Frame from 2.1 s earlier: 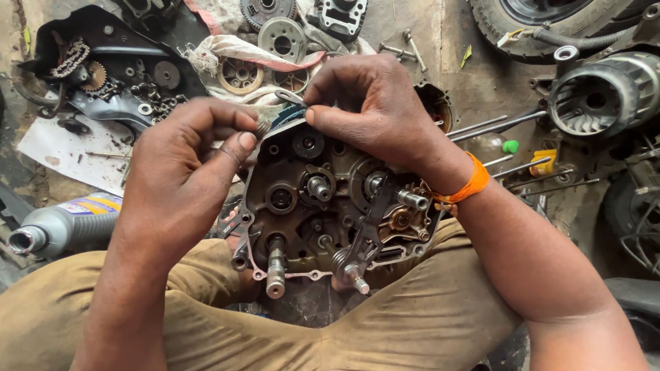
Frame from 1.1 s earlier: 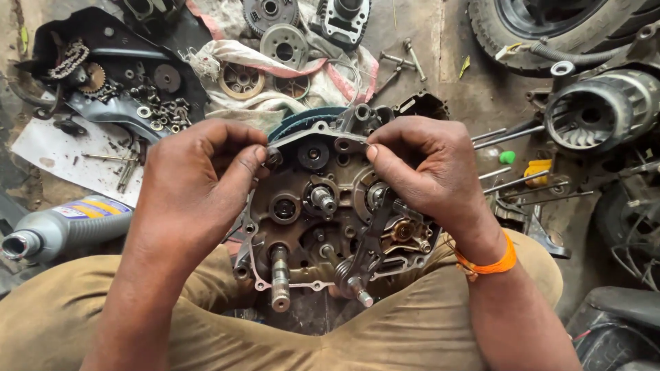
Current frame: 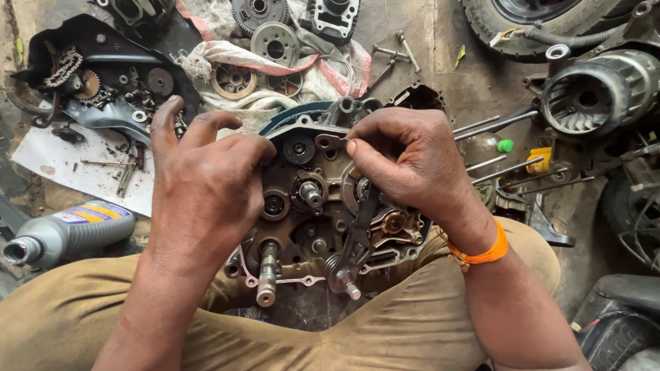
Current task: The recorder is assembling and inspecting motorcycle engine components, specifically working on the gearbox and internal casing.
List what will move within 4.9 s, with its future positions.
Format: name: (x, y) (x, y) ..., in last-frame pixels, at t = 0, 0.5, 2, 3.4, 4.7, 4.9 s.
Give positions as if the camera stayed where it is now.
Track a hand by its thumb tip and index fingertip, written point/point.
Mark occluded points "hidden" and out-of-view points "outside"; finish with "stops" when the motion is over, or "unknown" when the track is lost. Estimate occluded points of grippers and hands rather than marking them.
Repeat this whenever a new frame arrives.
left hand: (250, 168)/(266, 153) (248, 167)/(263, 163) (244, 172)/(251, 158) (266, 167)/(265, 150) (263, 155)/(260, 144) (265, 159)/(263, 148)

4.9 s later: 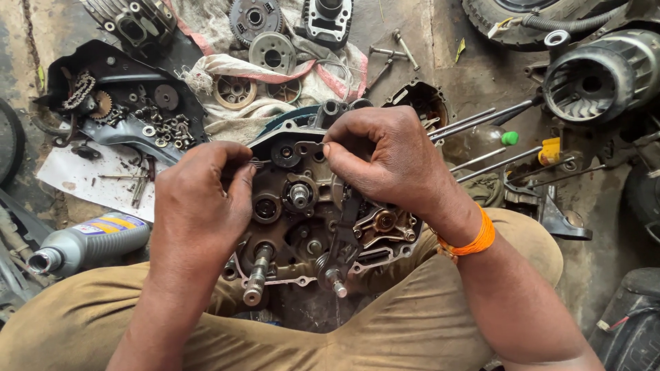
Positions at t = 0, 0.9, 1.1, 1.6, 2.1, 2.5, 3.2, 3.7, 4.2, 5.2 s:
open engine crankcase with shafts: (317, 210) (317, 210) (317, 208) (316, 208) (315, 208) (314, 208) (313, 208) (314, 209) (312, 207) (284, 168)
left hand: (248, 165)/(245, 154) (254, 178)/(267, 152) (262, 168)/(273, 138) (262, 168)/(240, 135) (246, 172)/(245, 135) (243, 163)/(245, 136) (262, 158)/(240, 135) (258, 162)/(247, 137) (257, 161)/(247, 132) (203, 145)/(201, 151)
right hand: (331, 149)/(334, 144) (332, 147)/(333, 141) (330, 147)/(332, 143) (329, 147)/(331, 143) (328, 148)/(330, 144) (327, 147)/(328, 146) (322, 148)/(325, 145) (321, 147)/(322, 144) (312, 142)/(309, 132) (339, 139)/(335, 125)

